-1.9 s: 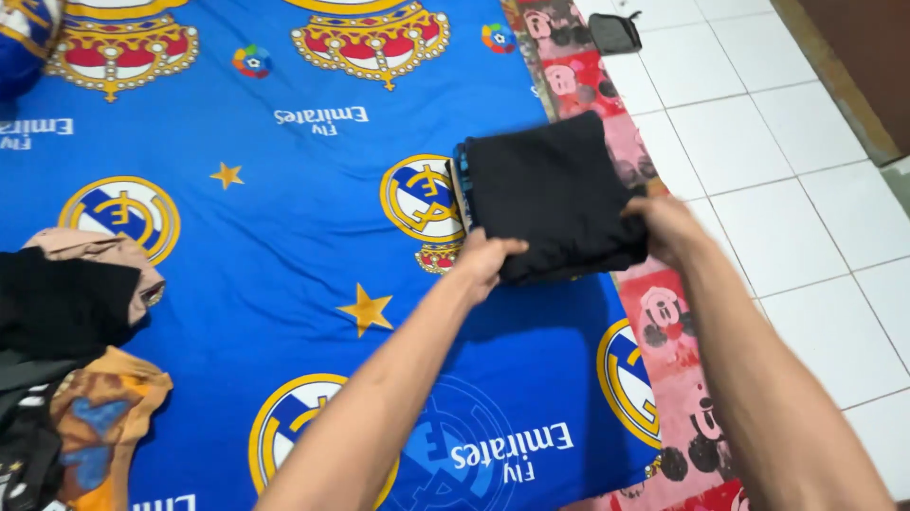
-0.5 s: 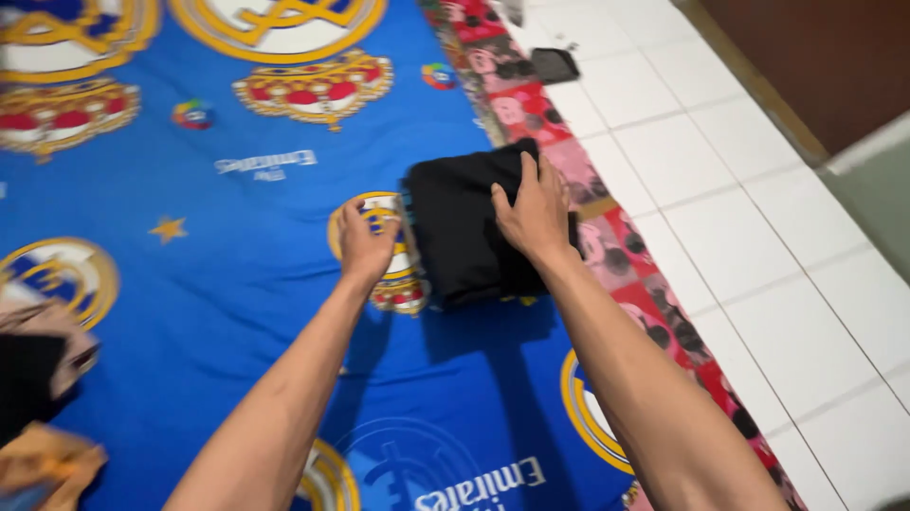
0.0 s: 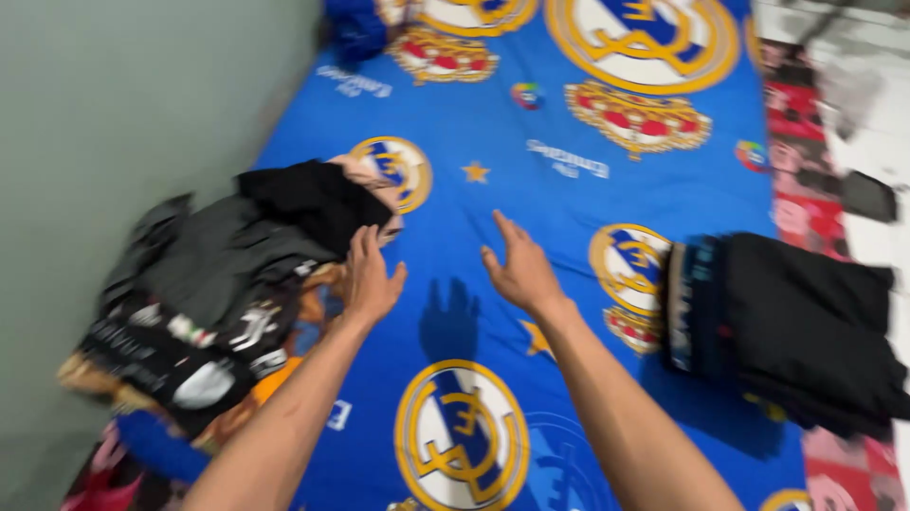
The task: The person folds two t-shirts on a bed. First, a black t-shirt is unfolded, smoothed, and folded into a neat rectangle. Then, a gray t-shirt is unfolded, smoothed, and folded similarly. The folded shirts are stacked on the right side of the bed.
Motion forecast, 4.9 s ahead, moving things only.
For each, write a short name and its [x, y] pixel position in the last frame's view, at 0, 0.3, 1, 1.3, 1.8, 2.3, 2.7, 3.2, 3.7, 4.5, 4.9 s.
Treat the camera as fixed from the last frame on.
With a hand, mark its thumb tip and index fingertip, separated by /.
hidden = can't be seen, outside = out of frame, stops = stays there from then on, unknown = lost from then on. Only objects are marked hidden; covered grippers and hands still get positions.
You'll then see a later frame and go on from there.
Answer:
black KOPI ABC jersey: [159, 372] [159, 372] [159, 372] [159, 372] [193, 376] [222, 405] [390, 435] [426, 404] [468, 403] [491, 391] [487, 354]
left hand: [402, 268]/[376, 227] [278, 315]/[244, 281] [267, 304]/[265, 321] [246, 310]/[251, 302] [227, 356]/[215, 377] [292, 404]/[285, 384] [328, 386]/[377, 398] [452, 351]/[446, 345] [450, 350]/[462, 346] [488, 276]/[496, 264] [453, 251]/[453, 256]
right hand: [484, 256]/[495, 214] [348, 308]/[349, 275] [307, 337]/[316, 320] [314, 344]/[334, 326] [302, 368]/[325, 375] [343, 365]/[336, 378] [472, 376]/[472, 379] [484, 366]/[477, 375] [517, 337]/[509, 346] [549, 354]/[567, 314] [616, 303]/[613, 290]

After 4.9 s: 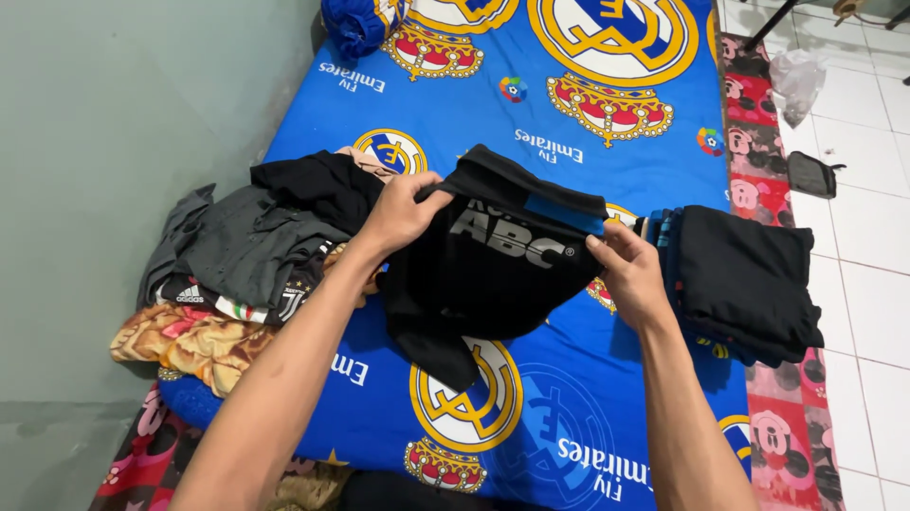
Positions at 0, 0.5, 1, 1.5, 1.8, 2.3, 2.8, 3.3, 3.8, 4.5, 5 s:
black KOPI ABC jersey: [491, 263] [488, 313] [478, 324] [478, 326] [478, 325] [478, 325] [481, 326] [488, 330] [487, 317] [469, 331] [494, 335]
left hand: [448, 196]/[449, 201] [461, 260]/[466, 276] [454, 307]/[459, 310] [454, 315]/[462, 315] [427, 297]/[433, 296] [416, 299]/[423, 298] [418, 304]/[425, 304] [491, 321]/[489, 305] [507, 341]/[508, 335] [512, 332]/[513, 320] [473, 317]/[467, 312]
right hand: [592, 240]/[589, 229] [568, 289]/[567, 265] [541, 363]/[543, 357] [507, 351]/[511, 355] [521, 345]/[527, 354] [556, 322]/[552, 333] [576, 328]/[563, 328] [571, 303]/[558, 308] [587, 298]/[570, 301] [527, 325]/[517, 307] [563, 326]/[566, 336]

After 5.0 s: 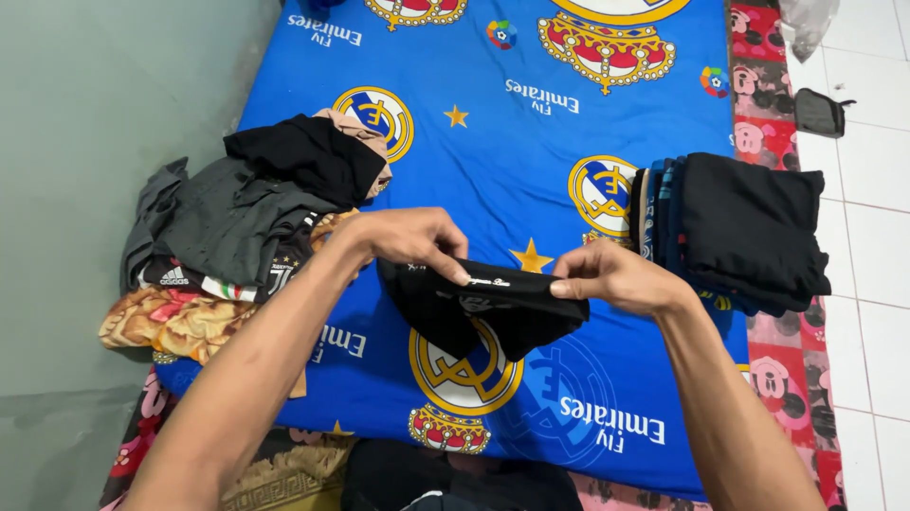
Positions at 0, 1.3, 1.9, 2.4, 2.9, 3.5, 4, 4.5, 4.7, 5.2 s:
black KOPI ABC jersey: [483, 302] [486, 288] [495, 276] [531, 183] [609, 184] [576, 173] [523, 126] [552, 93] [559, 98] [570, 90]
left hand: [462, 284]/[456, 280] [479, 220]/[449, 237] [457, 249]/[437, 208] [472, 93]/[466, 31] [506, 113]/[480, 56] outside outside outside outside outside
right hand: [557, 288]/[561, 298] [570, 274]/[592, 278] [602, 252]/[614, 257] [698, 51]/[713, 44] outside outside [684, 107]/[725, 35] [809, 6]/[819, 49] [802, 88]/[829, 71] outside/[869, 32]

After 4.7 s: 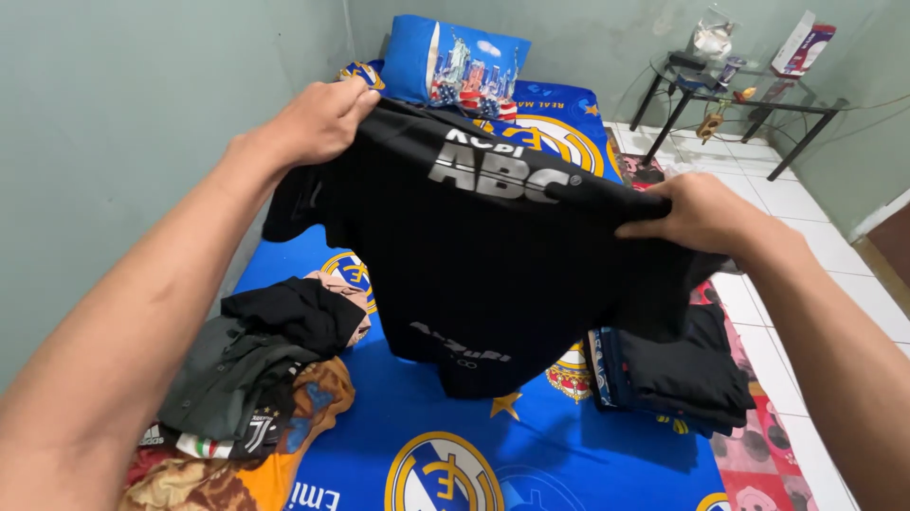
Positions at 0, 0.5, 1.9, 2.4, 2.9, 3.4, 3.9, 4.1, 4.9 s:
black KOPI ABC jersey: [483, 248] [492, 243] [484, 294] [478, 216] [461, 369] [457, 421] [461, 427] [464, 420] [469, 391]
left hand: [371, 96]/[347, 115] [333, 143]/[350, 127] [371, 214]/[383, 212] [354, 191]/[375, 176] [346, 461]/[360, 447] outside outside/[403, 510] [416, 503]/[410, 488] [397, 418]/[390, 417]
right hand: [632, 235]/[648, 224] [653, 183]/[656, 204] [585, 258]/[593, 258] [617, 230]/[615, 218] [575, 481]/[563, 463] outside outside [505, 504]/[511, 497] [534, 426]/[539, 424]

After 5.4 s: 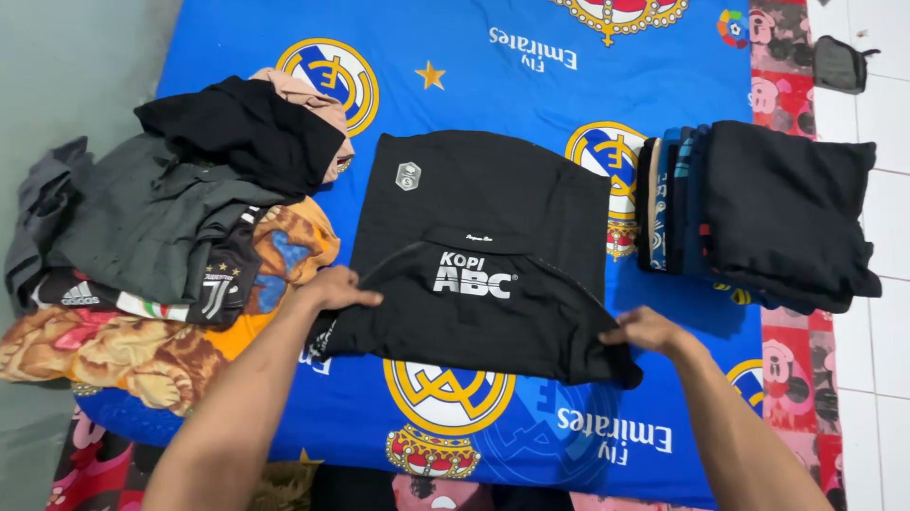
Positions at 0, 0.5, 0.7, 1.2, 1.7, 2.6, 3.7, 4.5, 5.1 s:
black KOPI ABC jersey: [481, 258] [480, 257] [482, 256] [480, 251] [474, 251] [475, 251] [539, 332] [571, 256] [596, 204]
left hand: [378, 300]/[355, 298] [338, 260]/[334, 268] [322, 246]/[312, 251] [345, 350]/[327, 318] [350, 333]/[306, 297] [341, 293]/[335, 297] [327, 257]/[337, 257] [251, 62]/[241, 105] outside
right hand: [603, 335]/[616, 340] [638, 296]/[641, 302] [650, 299]/[663, 285] [597, 341]/[604, 340] [621, 318]/[626, 311] [621, 329]/[615, 341] [812, 307]/[778, 296] outside outside

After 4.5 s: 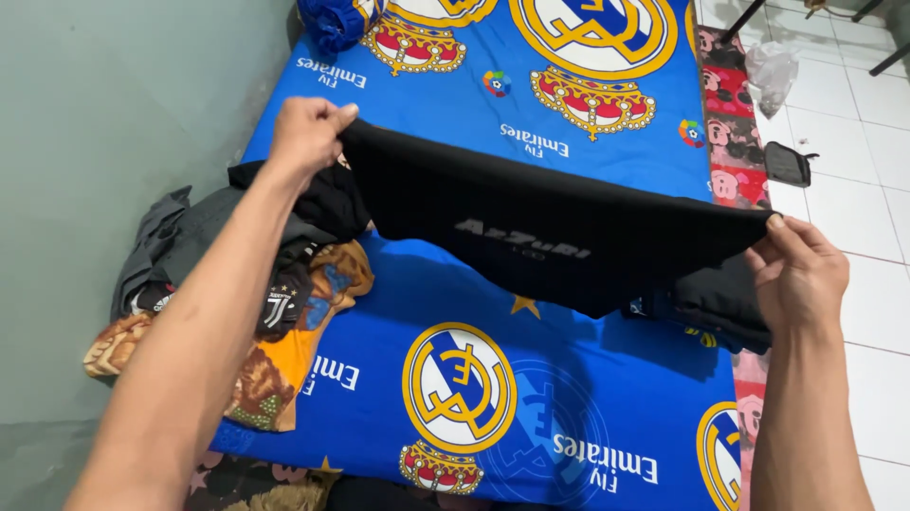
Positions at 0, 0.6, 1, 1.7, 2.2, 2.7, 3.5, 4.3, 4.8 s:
black KOPI ABC jersey: [540, 220] [547, 179] [553, 186] [526, 160] [490, 287] [492, 319] [488, 329] [486, 333] [485, 338]
left hand: [353, 110]/[344, 132] [349, 54]/[342, 65] [346, 56]/[334, 71] [336, 79]/[332, 92] [366, 323]/[357, 325] [364, 379]/[356, 384] [374, 379]/[365, 381] [356, 388]/[360, 393] [353, 401]/[353, 406]
right hand: [780, 221]/[777, 217] [806, 184]/[806, 187] [822, 184]/[822, 186] [747, 160]/[763, 181] [615, 371]/[621, 381] [614, 404]/[624, 421] [605, 407]/[610, 417] [618, 426]/[611, 427] [618, 435]/[610, 440]

